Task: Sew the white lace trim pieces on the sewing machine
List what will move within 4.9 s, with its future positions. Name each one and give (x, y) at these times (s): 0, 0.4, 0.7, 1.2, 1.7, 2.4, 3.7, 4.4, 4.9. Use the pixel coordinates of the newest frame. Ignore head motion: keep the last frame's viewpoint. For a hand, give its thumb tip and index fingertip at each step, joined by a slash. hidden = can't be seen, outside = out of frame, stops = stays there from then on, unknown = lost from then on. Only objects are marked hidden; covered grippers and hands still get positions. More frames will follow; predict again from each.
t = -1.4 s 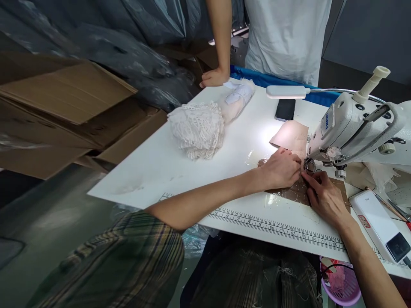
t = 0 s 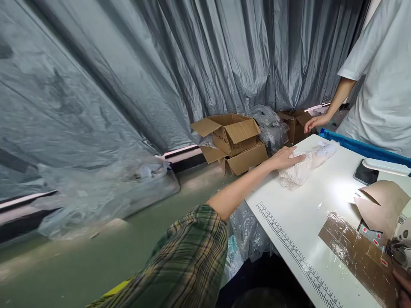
white lace trim piece: hidden hidden (300, 178) (348, 243) (371, 273) (358, 245) (364, 241) (369, 243) (367, 244)
left hand: (305, 156)/(296, 147) (310, 177)/(303, 165) (308, 167)/(308, 166) (386, 255)/(387, 256) (377, 263)/(378, 251) (375, 221)/(373, 224) (371, 257)/(370, 262) (372, 254)/(372, 259) (371, 256)/(368, 260)

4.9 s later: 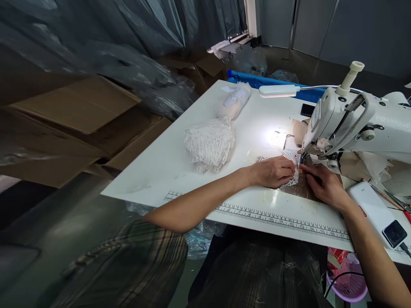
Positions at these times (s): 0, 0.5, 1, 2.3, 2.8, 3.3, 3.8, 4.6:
white lace trim piece: (289, 169) (287, 169) (288, 167) (289, 154) (290, 151) (289, 150) (289, 150) (292, 146)
left hand: (292, 175)/(292, 178) (291, 175)/(292, 179) (292, 171)/(291, 173) (295, 168)/(298, 168) (295, 169)/(299, 167) (296, 168)/(300, 167) (296, 168)/(298, 168) (297, 162)/(298, 160)
right hand: (308, 176)/(299, 166) (308, 179)/(296, 172) (305, 184)/(292, 177) (304, 181)/(295, 175) (305, 180)/(294, 174) (305, 179)/(295, 174) (305, 180)/(296, 174) (311, 178)/(304, 165)

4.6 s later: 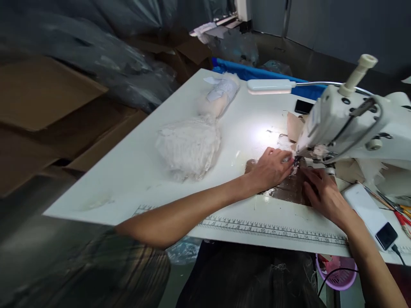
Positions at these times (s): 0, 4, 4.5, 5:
white lace trim piece: (284, 150) (274, 167) (283, 160) (285, 150)
left hand: (290, 165)/(291, 162) (267, 235)/(258, 242) (282, 175)/(282, 175) (291, 167)/(292, 169)

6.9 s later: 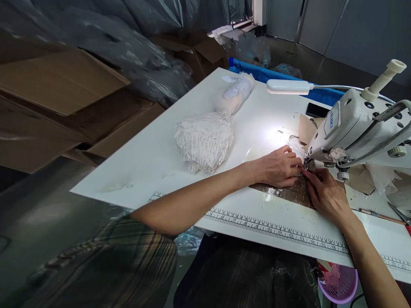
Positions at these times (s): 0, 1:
left hand: (297, 177)/(295, 174) (298, 177)/(300, 164)
right hand: (308, 182)/(301, 171) (330, 179)/(331, 172)

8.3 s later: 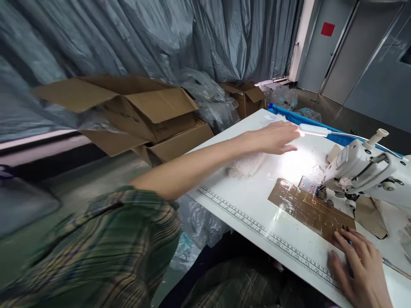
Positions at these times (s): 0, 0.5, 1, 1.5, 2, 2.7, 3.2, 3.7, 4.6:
white lace trim piece: hidden (249, 159) (298, 196) (299, 215) (302, 233) (291, 209) (296, 212) (299, 208) (299, 198)
left hand: (296, 150)/(299, 142) (252, 163)/(248, 162) (300, 193)/(294, 196) (304, 198)/(299, 196) (316, 219)/(316, 216) (305, 202)/(310, 202) (312, 203)/(314, 203) (312, 194)/(310, 195) (310, 208)/(306, 209)

